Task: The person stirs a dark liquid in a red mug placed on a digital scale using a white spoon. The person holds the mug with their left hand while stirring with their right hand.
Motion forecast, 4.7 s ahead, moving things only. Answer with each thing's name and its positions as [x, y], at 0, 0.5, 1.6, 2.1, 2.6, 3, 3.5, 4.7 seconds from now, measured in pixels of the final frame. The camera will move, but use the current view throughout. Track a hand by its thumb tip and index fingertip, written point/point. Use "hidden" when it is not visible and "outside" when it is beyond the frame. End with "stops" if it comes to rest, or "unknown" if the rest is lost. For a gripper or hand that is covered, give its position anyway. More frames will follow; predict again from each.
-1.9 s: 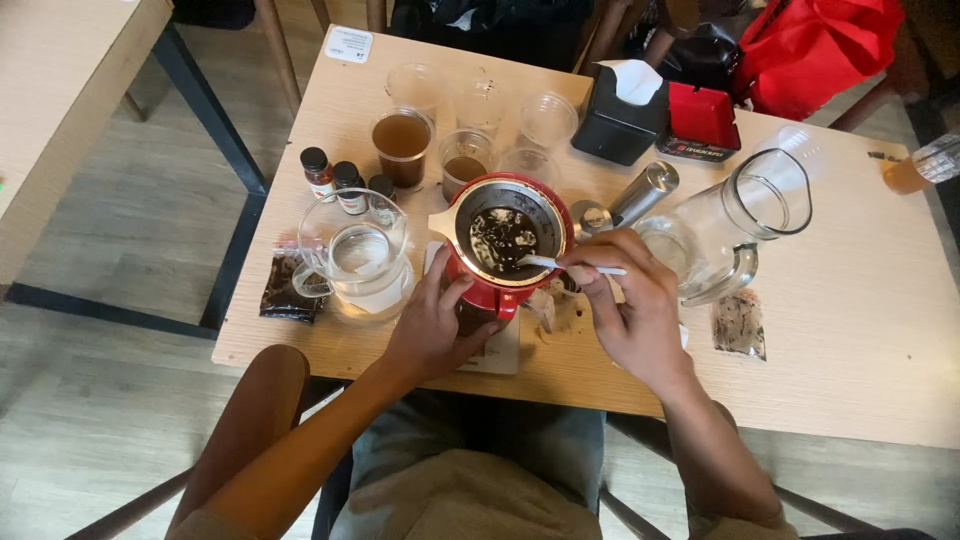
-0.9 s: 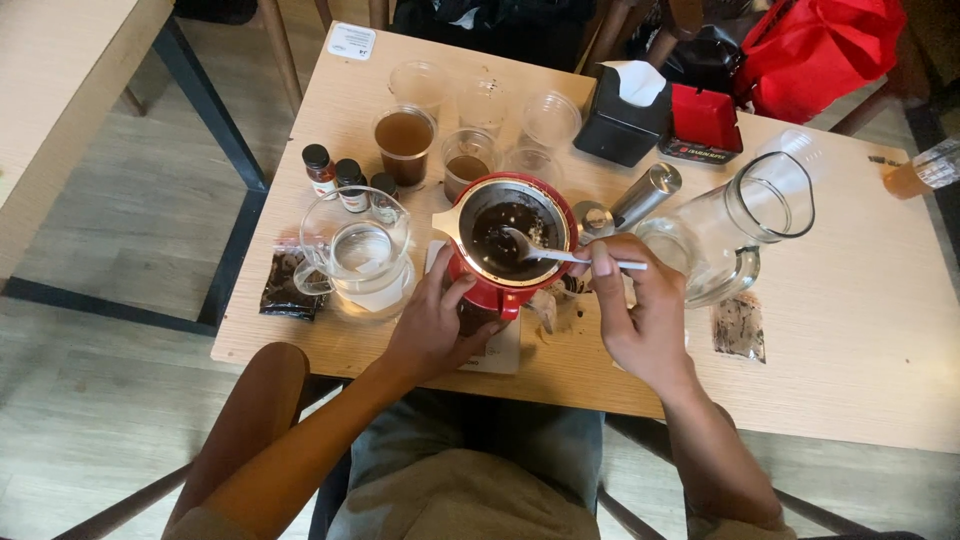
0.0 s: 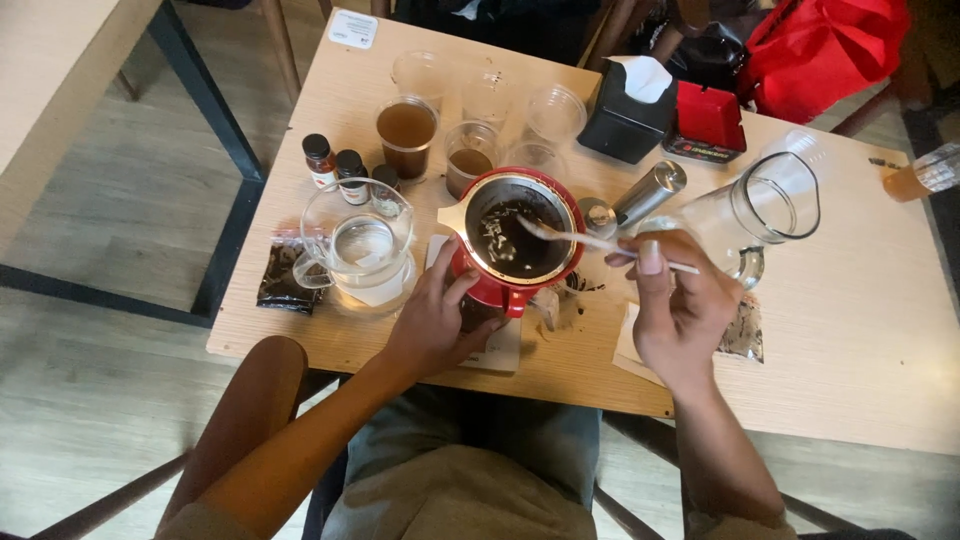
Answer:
white plastic spoon: [603, 245] [584, 244] [579, 247] [589, 236] [593, 232] [575, 253] stops
right hand: [652, 250]/[625, 252] [611, 232]/[594, 252] [614, 238]/[593, 242] [632, 241]/[607, 235] [635, 249]/[611, 237] [606, 253]/[582, 255] [609, 248]/[590, 258] [605, 247]/[588, 261]

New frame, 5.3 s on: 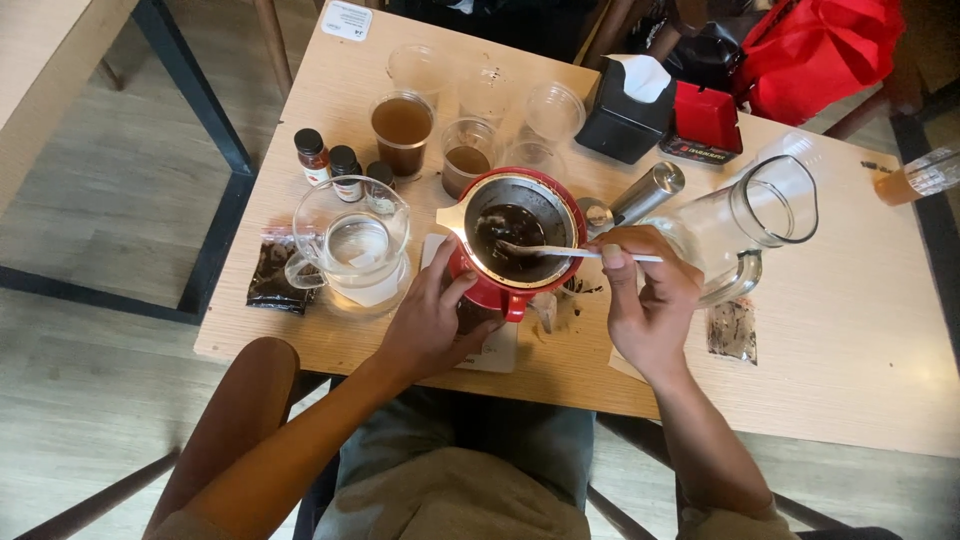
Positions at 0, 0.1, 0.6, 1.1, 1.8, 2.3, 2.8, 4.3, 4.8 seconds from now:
right hand: [617, 243]/[596, 258] [616, 242]/[594, 255] [620, 249]/[596, 251] [620, 257]/[600, 269] [637, 246]/[613, 254] [627, 254]/[602, 248] [613, 262]/[591, 267] [630, 253]/[602, 248] [631, 246]/[607, 263]

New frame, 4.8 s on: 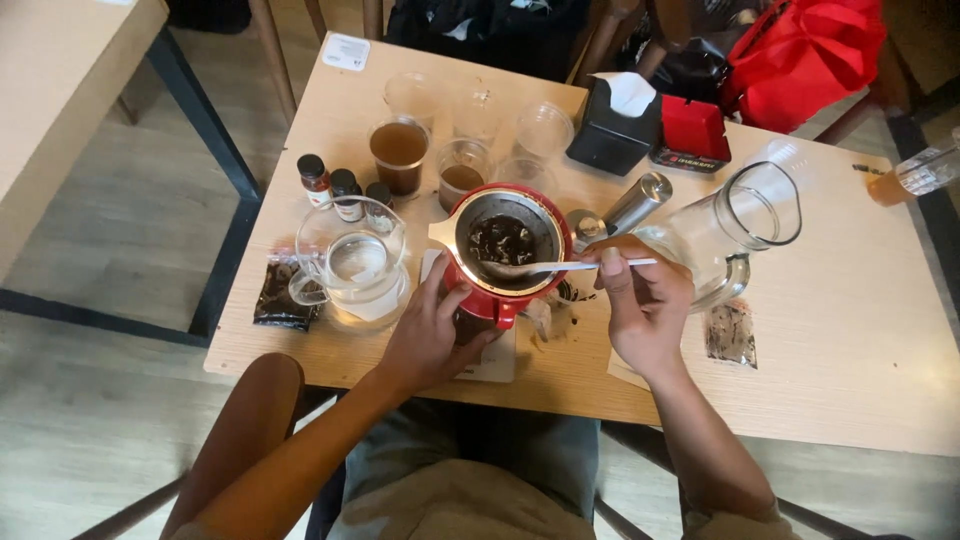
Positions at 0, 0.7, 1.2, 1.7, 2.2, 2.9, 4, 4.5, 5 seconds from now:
white plastic spoon: [570, 266] [568, 262] [578, 278] [591, 278] [568, 285] [577, 275] [576, 265] [590, 264] [571, 264]
right hand: [612, 253]/[591, 271] [603, 260]/[580, 261] [614, 287]/[593, 274] [634, 288]/[604, 273] [593, 290]/[574, 282] [614, 280]/[589, 272] [608, 268]/[584, 265] [633, 266]/[609, 263] [609, 262]/[582, 261]

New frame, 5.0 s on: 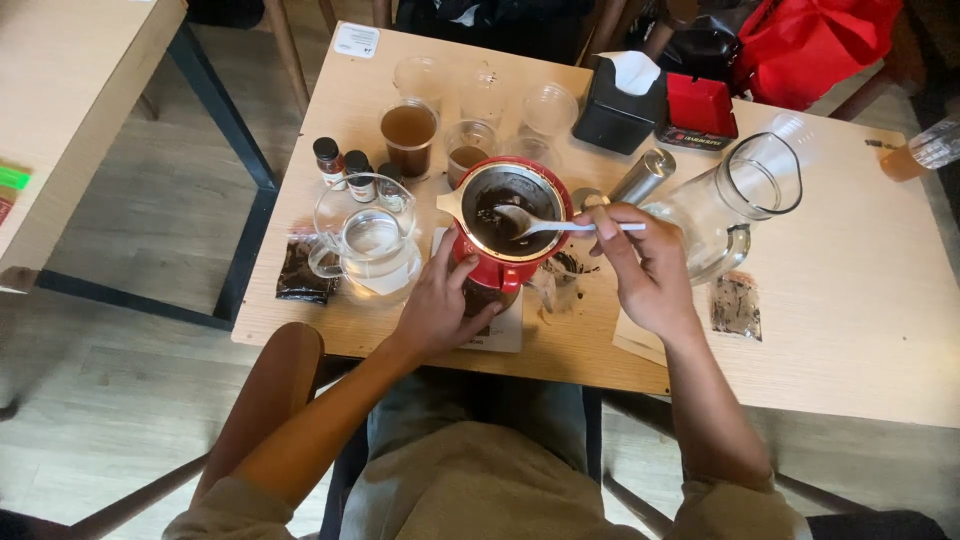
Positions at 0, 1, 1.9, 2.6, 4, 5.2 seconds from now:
right hand: [605, 223]/[580, 224] [592, 245]/[566, 244] [605, 244]/[575, 243] [599, 232]/[572, 234] [594, 232]/[573, 237] [588, 233]/[571, 236]

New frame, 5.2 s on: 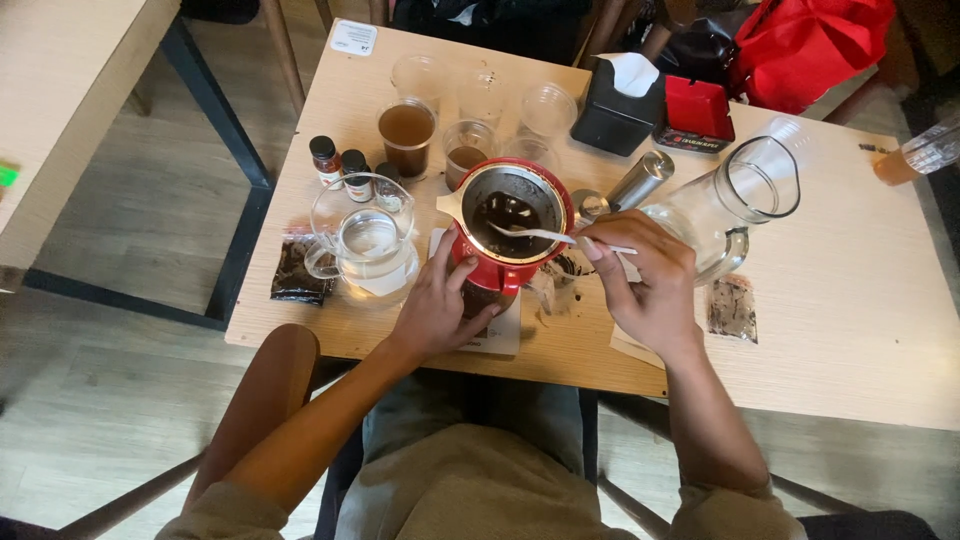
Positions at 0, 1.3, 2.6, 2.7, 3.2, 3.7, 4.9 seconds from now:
white plastic spoon: [562, 237] [565, 246] [582, 216] [576, 224] [560, 247] [568, 228] [566, 233]
right hand: [590, 236]/[572, 239] [584, 237]/[564, 246] [618, 221]/[594, 225] [609, 215]/[587, 223] [582, 237]/[561, 246] [603, 242]/[582, 235] [602, 227]/[575, 231]

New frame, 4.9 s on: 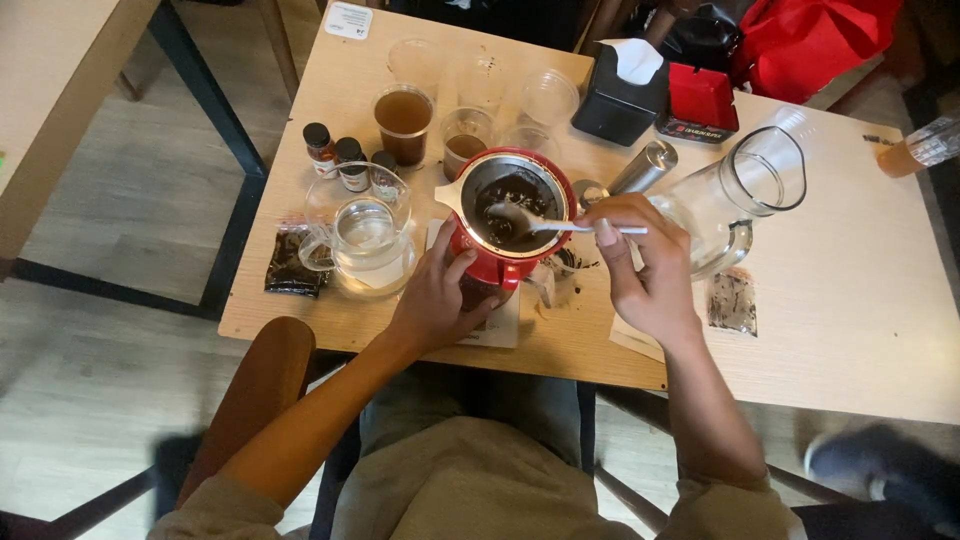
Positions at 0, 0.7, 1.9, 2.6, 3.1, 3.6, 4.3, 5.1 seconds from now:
white plastic spoon: [569, 226] [593, 212] [577, 241] [583, 225] [571, 223] [570, 234] [574, 220] [571, 221]
right hand: [606, 220]/[578, 224] [632, 214]/[607, 215] [600, 241]/[582, 239] [620, 222]/[601, 224] [599, 221]/[580, 228] [605, 229]/[583, 236] [605, 218]/[579, 221] [616, 220]/[582, 217]

